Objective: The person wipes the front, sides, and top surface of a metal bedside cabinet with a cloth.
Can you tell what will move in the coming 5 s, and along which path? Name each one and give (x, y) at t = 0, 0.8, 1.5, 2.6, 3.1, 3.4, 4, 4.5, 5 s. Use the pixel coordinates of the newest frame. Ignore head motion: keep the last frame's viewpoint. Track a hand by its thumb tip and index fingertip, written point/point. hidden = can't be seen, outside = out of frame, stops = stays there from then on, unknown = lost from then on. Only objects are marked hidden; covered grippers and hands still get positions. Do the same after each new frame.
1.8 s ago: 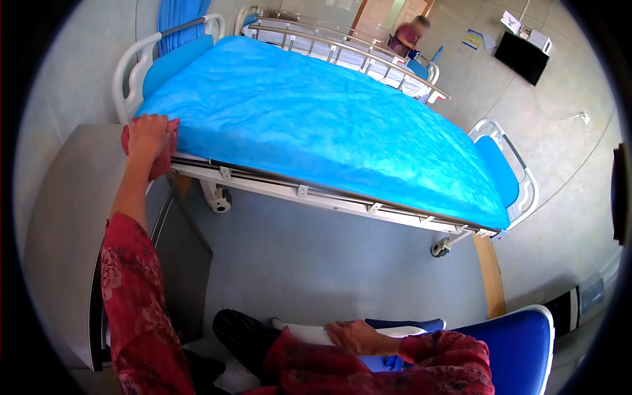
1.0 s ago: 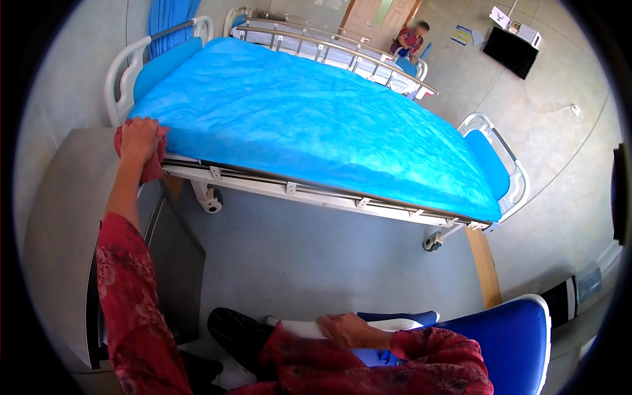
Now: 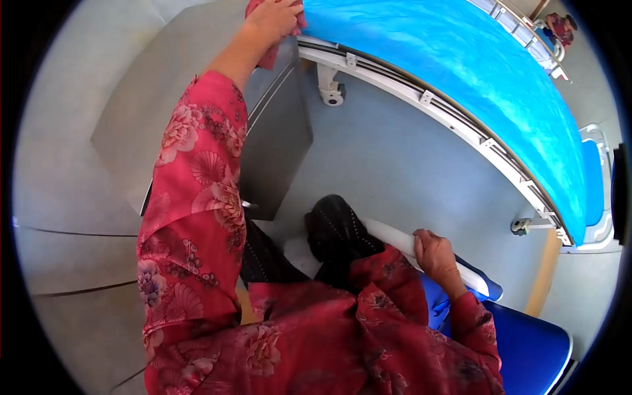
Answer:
red cleaning cloth: (275, 28) (223, 157) (208, 69) (270, 9) (238, 34) (222, 52) (161, 178) (224, 73) (259, 13)
left hand: (286, 37)/(301, 18) (230, 188)/(239, 166) (219, 85)/(213, 45) (278, 9)/(273, 1) (242, 36)/(239, 22) (223, 58)/(223, 38) (159, 194)/(168, 159) (220, 86)/(243, 61) (263, 28)/(283, 1)
right hand: (416, 240)/(417, 238) (417, 243)/(423, 244) (420, 248)/(425, 247) (415, 253)/(420, 248) (418, 256)/(422, 256) (415, 258)/(420, 254) (415, 247)/(420, 248) (413, 246)/(420, 247) (413, 248)/(414, 247)

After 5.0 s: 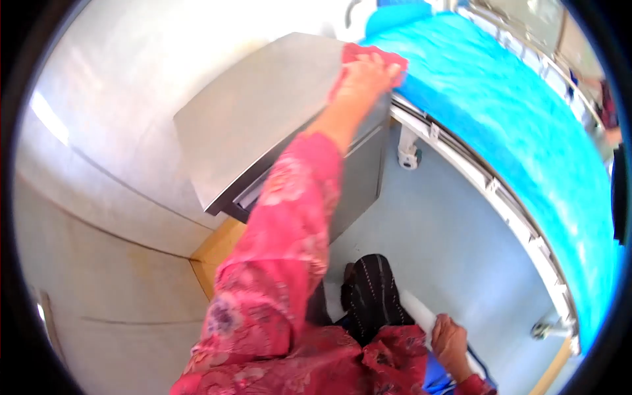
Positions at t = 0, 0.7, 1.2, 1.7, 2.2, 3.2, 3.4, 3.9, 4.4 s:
red cleaning cloth: (369, 67) (313, 93) (246, 158) (218, 190) (229, 174) (252, 116) (252, 106) (259, 96) (257, 107)
left hand: (371, 83)/(393, 62) (322, 109)/(325, 88) (252, 174)/(249, 141) (222, 200)/(218, 168) (234, 172)/(232, 143) (256, 110)/(257, 94) (262, 96)/(264, 84) (265, 89)/(257, 77) (265, 99)/(256, 86)

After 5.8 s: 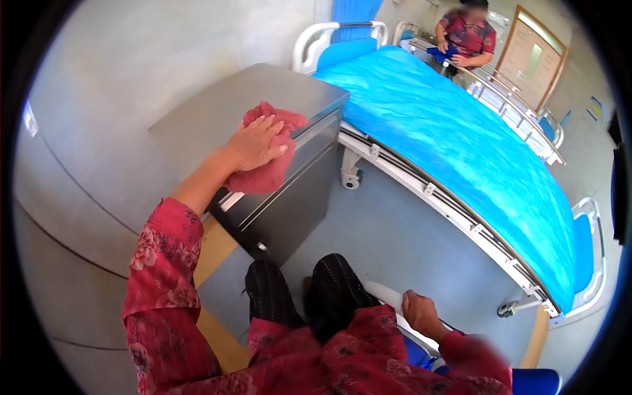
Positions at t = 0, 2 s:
red cleaning cloth: (265, 150) (216, 93)
left hand: (285, 151)/(280, 124) (220, 85)/(215, 85)
right hand: (403, 301)/(408, 302) (397, 276)/(397, 280)

